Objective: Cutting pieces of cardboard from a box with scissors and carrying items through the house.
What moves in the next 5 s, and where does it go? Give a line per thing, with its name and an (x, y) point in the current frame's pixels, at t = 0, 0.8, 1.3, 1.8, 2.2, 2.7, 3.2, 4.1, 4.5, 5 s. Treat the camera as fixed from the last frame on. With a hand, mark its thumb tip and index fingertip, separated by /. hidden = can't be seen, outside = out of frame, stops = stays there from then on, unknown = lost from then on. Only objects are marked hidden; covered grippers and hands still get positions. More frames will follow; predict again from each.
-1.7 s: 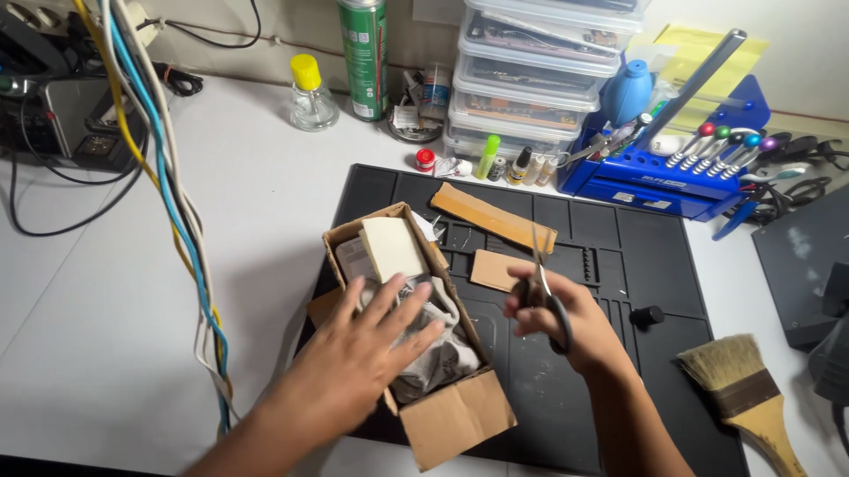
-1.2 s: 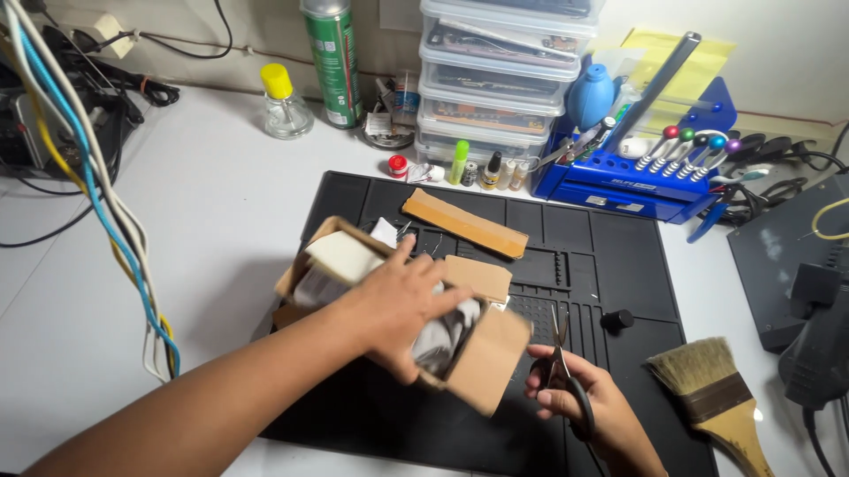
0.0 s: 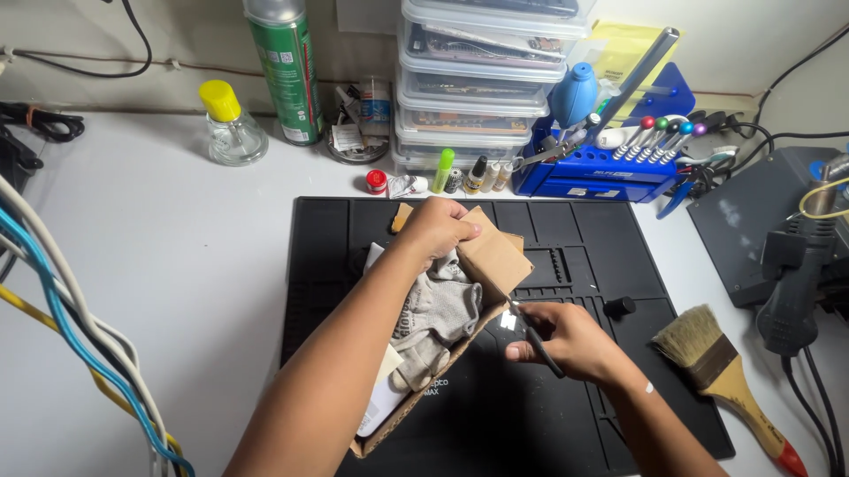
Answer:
black-handled scissors: (531, 331) (528, 324) (522, 314) (523, 314) (509, 302) (512, 298) (516, 311) (556, 372) stops
short cardboard flap: (494, 254) (498, 257) (497, 256) (499, 256) (498, 253) (500, 247) (501, 236) (528, 417) (494, 434) (493, 422)
small cardboard piece: (513, 242) (513, 242) (513, 242) (513, 242) (513, 242) hidden hidden (481, 279) (462, 224) (532, 176)
long taped cardboard strip: (402, 219) (402, 219) (402, 219) (402, 219) (402, 219) (402, 219) (402, 219) (402, 219) (402, 219) (510, 163)
left hand: (480, 231)/(476, 228) (485, 235)/(475, 228) (483, 234)/(473, 228) (482, 233)/(473, 228) (480, 233)/(472, 228) (482, 228)/(475, 226) (482, 218)/(478, 220) (529, 370)/(512, 373) (474, 409)/(462, 412) (462, 416)/(461, 412)
right hand: (508, 356)/(515, 311) (508, 351)/(534, 304) (500, 343)/(535, 289) (505, 337)/(539, 320) (487, 341)/(533, 286) (495, 334)/(538, 283) (491, 333)/(536, 299) (502, 309)/(514, 284) (475, 240)/(485, 234) (529, 214)/(525, 211)

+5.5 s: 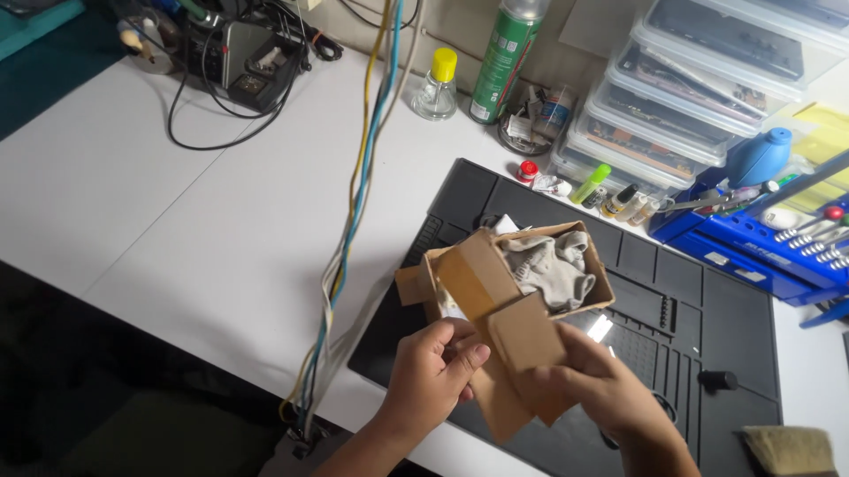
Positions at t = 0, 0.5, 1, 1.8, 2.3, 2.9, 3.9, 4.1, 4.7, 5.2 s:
short cardboard flap: (497, 397) (479, 389) (523, 400) (444, 448) hidden hidden hidden hidden hidden hidden
small cardboard piece: (528, 337) (496, 343) (533, 389) (466, 392) outside outside outside outside outside outside
long taped cardboard strip: (488, 294) (482, 298) (525, 389) (455, 332) outside outside outside outside outside outside
long taped cardboard strip: (411, 285) (415, 286) (429, 218) (483, 313) outside outside hidden hidden outside outside
left hand: (485, 346)/(481, 344) (410, 316)/(408, 262) (387, 262)/(381, 264) outside/(452, 449) outside outside outside outside outside outside
right hand: (545, 371)/(532, 333) (502, 381)/(504, 330) (503, 399)/(518, 361) (470, 420)/(461, 371) outside outside outside outside outside outside

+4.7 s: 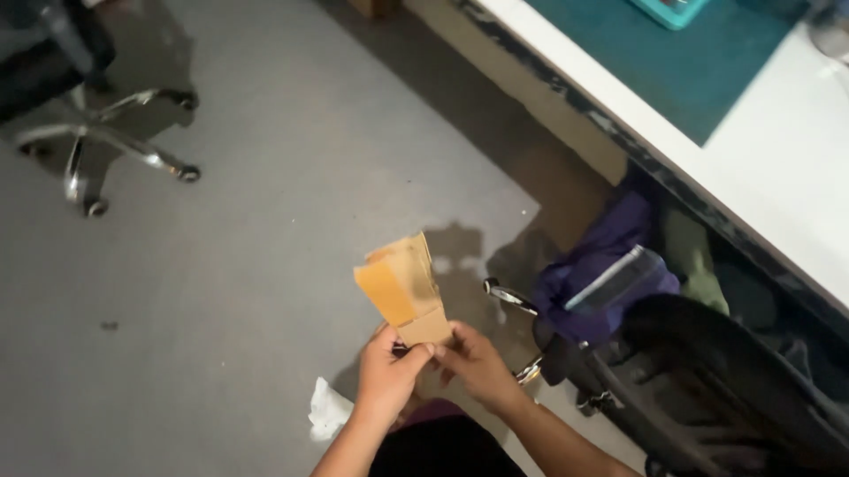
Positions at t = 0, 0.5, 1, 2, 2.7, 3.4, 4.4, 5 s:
small cardboard piece: (423, 327) (525, 458) outside outside outside outside hidden hidden
long taped cardboard strip: (395, 291) (524, 390) outside outside outside outside outside hidden
long taped cardboard strip: (409, 252) (564, 360) outside hidden hidden hidden hidden hidden
left hand: (428, 342)/(426, 326) outside/(523, 471) outside outside outside outside outside unknown
right hand: (434, 349)/(428, 338) outside/(528, 470) outside outside outside outside outside unknown

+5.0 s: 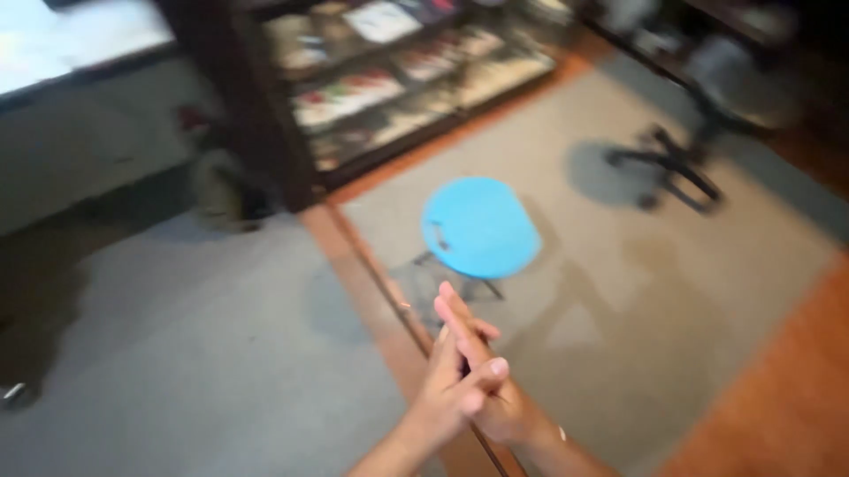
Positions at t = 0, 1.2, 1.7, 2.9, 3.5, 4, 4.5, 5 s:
left hand: (497, 363)/(485, 318) outside outside outside outside outside outside outside
right hand: (485, 405)/(454, 300) outside outside outside outside outside outside outside

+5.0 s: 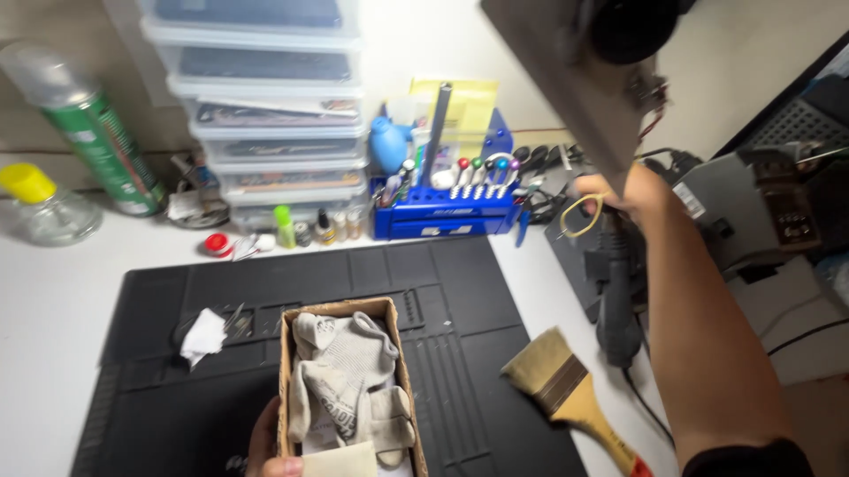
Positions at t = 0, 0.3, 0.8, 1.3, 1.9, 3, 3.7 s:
open cardboard box: (348, 395) (386, 386) (388, 396) (381, 412) (278, 426) (285, 362) (285, 362)
left hand: (289, 460)/(284, 396) (342, 444)/(316, 395) (353, 457)/(326, 412) outside/(290, 447) outside outside unknown
right hand: (575, 186)/(587, 192) (570, 150)/(580, 151) (565, 152)/(567, 150) (459, 322)/(459, 319) outside/(250, 466) outside outside

